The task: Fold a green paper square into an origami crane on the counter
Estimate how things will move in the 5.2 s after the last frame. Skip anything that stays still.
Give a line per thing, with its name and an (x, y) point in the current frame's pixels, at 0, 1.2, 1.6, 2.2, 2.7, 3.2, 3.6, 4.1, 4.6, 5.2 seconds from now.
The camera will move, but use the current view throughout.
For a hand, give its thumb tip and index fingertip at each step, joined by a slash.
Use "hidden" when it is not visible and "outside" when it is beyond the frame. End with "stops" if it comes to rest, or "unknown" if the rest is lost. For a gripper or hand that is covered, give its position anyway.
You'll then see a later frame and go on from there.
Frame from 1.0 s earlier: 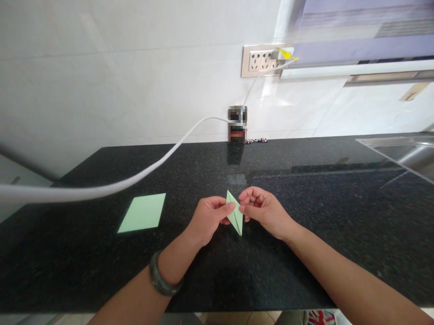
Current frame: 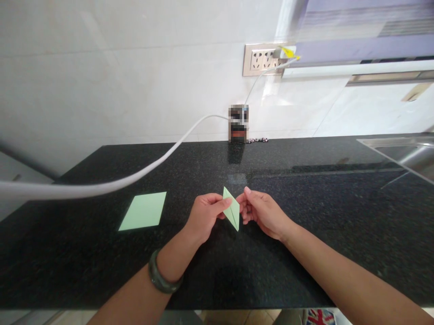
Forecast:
folded green origami paper: (231, 209) (232, 200) (227, 196) (232, 195) (238, 209) (234, 203) (232, 198) stops
left hand: (232, 201)/(232, 209) (230, 196)/(229, 206) (225, 193)/(226, 200) (228, 196)/(228, 199) (235, 204)/(236, 208) (231, 198)/(231, 203) stops
right hand: (245, 191)/(238, 205) (229, 210)/(230, 208) (231, 206)/(234, 219) (245, 192)/(244, 202) (240, 203)/(238, 202) (241, 199)/(237, 197) (242, 200)/(239, 192) (233, 211)/(230, 210) (234, 210)/(230, 211) (236, 206)/(232, 208)

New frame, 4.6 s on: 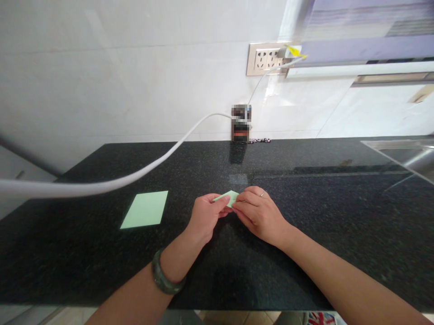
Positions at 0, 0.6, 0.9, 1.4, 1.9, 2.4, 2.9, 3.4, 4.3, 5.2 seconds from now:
right hand: (237, 210)/(232, 211) (238, 206)/(234, 209) (239, 205)/(236, 209) (241, 204)/(239, 205) (238, 203)/(236, 200) (238, 203)/(239, 205) (238, 200)/(237, 207) (240, 199)/(240, 208) (239, 205)/(242, 211) (239, 207)/(238, 192)

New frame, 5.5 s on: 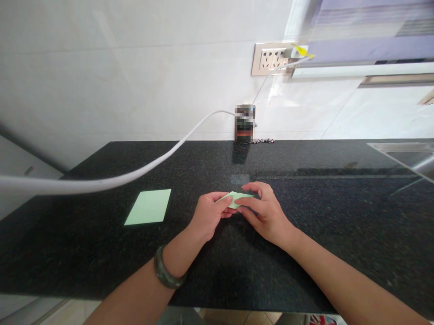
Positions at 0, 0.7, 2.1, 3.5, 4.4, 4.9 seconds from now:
left hand: (235, 197)/(236, 197) (236, 199)/(238, 198) (237, 200)/(239, 198) (239, 200)/(238, 195) (240, 200)/(240, 210) (244, 207)/(237, 188)
right hand: (244, 208)/(236, 203) (241, 210)/(236, 210) (241, 205)/(237, 206) (241, 203)/(237, 200) (242, 200)/(244, 209) (248, 194)/(249, 204)

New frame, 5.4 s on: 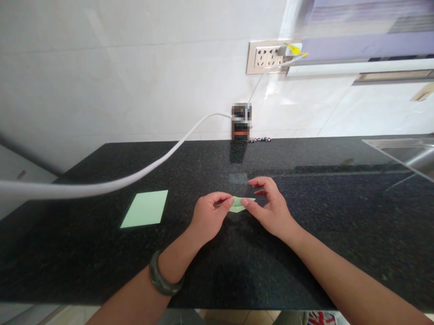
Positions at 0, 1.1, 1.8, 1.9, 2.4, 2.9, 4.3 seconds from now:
folded green origami paper: (237, 204) (240, 215) (240, 211) (240, 211) (240, 209) (239, 207) (237, 210)
left hand: (234, 200)/(235, 201) (240, 209)/(240, 209) (239, 205)/(240, 207) (240, 206)/(240, 208) (237, 207)/(240, 207) (236, 207)/(237, 207) (236, 204)/(235, 209)
right hand: (245, 200)/(248, 188) (247, 209)/(241, 211) (247, 208)/(242, 210) (248, 208)/(242, 211) (243, 208)/(238, 207) (245, 207)/(240, 208) (242, 206)/(237, 204)

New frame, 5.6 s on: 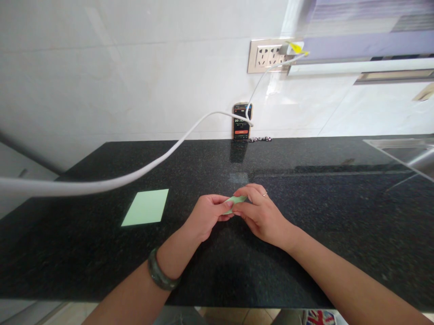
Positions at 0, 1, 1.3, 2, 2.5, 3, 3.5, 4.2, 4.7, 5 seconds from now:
folded green origami paper: (234, 202) (232, 206) (232, 207) (239, 192) (235, 195) (235, 195) (237, 195) (235, 201) stops
left hand: (238, 202)/(238, 202) (238, 203)/(237, 205) (238, 204)/(238, 206) (230, 193)/(232, 197) (239, 201)/(238, 204) (236, 198)/(238, 206) (237, 199)/(237, 205) (234, 199)/(236, 199) (237, 199)/(238, 203) (233, 198)/(234, 206)
right hand: (239, 211)/(232, 212) (239, 208)/(237, 208) (239, 209)/(238, 209) (243, 197)/(244, 188) (239, 199)/(241, 193) (240, 199)/(243, 190) (239, 201)/(242, 187) (243, 197)/(239, 203) (244, 197)/(242, 203) (242, 199)/(240, 206)

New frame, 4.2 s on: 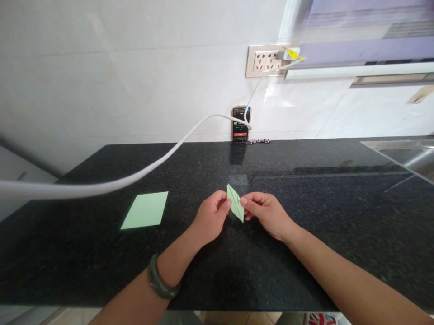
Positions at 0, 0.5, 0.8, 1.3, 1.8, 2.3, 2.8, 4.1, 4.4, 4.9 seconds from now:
folded green origami paper: (235, 203) (238, 201) (236, 203) (234, 202) (237, 198) (241, 204) (235, 195) stops
left hand: (234, 202)/(236, 202) (237, 201)/(238, 205) (233, 200)/(234, 209) (230, 198)/(230, 211) (236, 202)/(237, 208) (239, 206)/(240, 214) (234, 201)/(237, 203) stops
right hand: (243, 199)/(239, 205) (244, 200)/(242, 206) (242, 201)/(240, 208) (240, 202)/(242, 214) (243, 200)/(241, 198) (247, 194)/(246, 200) (244, 199)/(244, 201) (243, 204)/(239, 203) stops

